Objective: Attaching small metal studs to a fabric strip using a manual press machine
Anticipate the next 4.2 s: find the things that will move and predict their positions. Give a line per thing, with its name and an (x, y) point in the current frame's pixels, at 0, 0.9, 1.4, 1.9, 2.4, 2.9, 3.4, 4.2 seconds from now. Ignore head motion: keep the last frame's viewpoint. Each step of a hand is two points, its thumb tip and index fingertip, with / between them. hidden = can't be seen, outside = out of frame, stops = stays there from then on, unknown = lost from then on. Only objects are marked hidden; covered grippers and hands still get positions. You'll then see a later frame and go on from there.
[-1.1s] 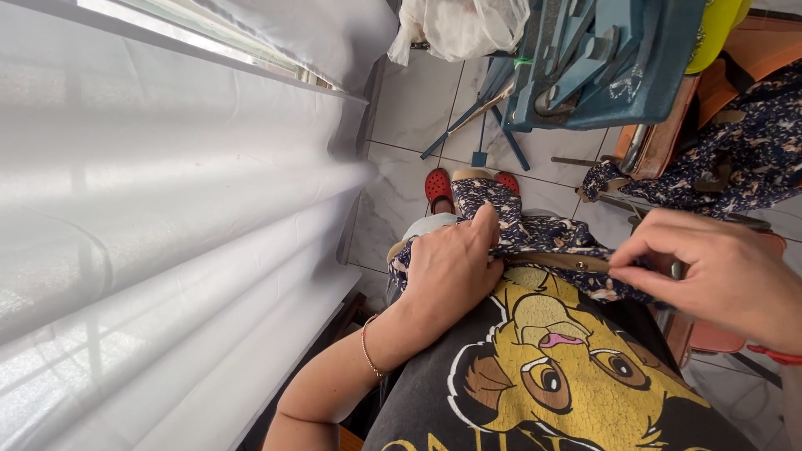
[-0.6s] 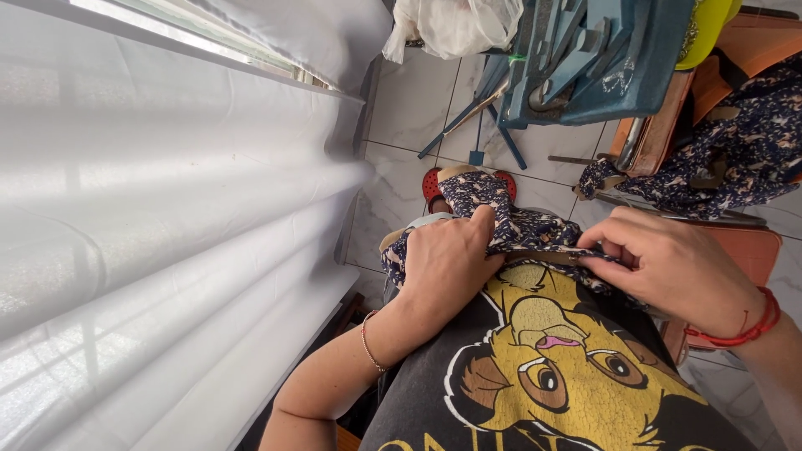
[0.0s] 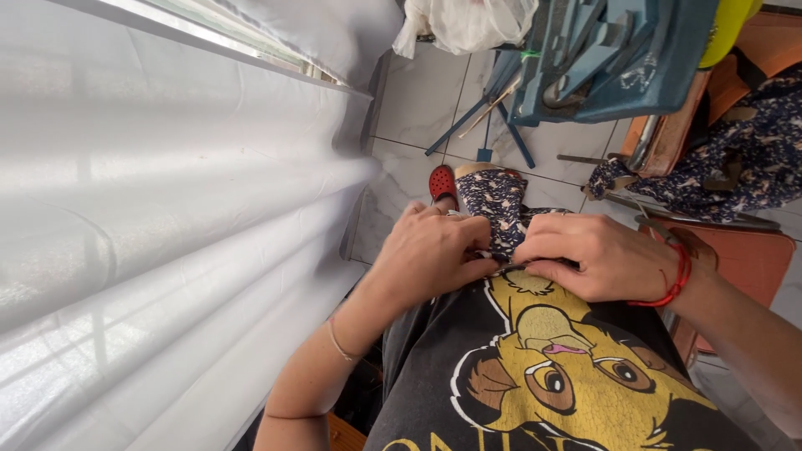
navy floral garment with tan strip: (499, 219) (476, 230) (488, 225) (479, 233) (472, 239) (493, 213) (509, 224) (518, 130)
left hand: (498, 269)/(476, 251) (419, 296)/(402, 268) (411, 263)/(441, 240) (421, 279)/(399, 291) (415, 304)/(430, 293) (502, 260)/(492, 253) (497, 218)/(494, 215) (518, 107)/(513, 110)
right hand: (524, 268)/(517, 266) (531, 258)/(483, 257) (541, 259)/(466, 255) (538, 254)/(481, 264) (529, 267)/(487, 234) (521, 267)/(506, 253) (526, 219)/(526, 226) (536, 84)/(543, 85)

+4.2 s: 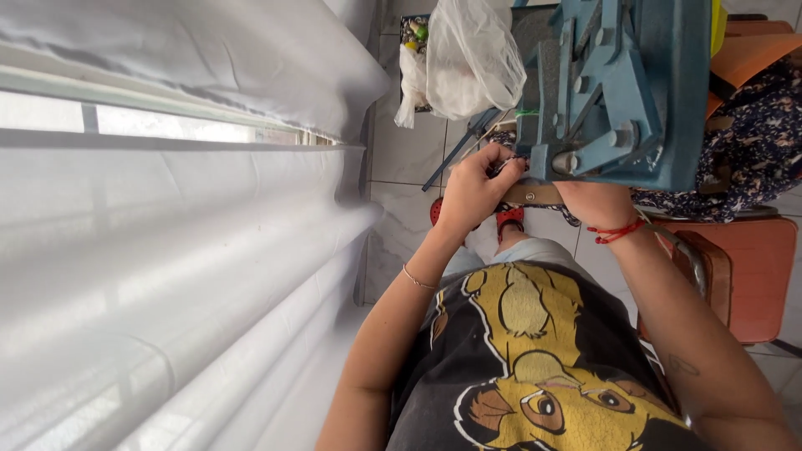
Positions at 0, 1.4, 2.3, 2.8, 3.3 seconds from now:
navy floral garment with tan strip: (526, 188) (527, 231) (612, 225) (604, 215) (588, 215)
left hand: (522, 166)/(516, 167) (522, 228)/(528, 233) (631, 264)/(632, 257) (608, 247)/(586, 244) (601, 258)/(579, 245)
right hand: (537, 149)/(543, 147) (549, 310)/(553, 236) (643, 259)/(665, 260) (673, 146)/(669, 136) outside

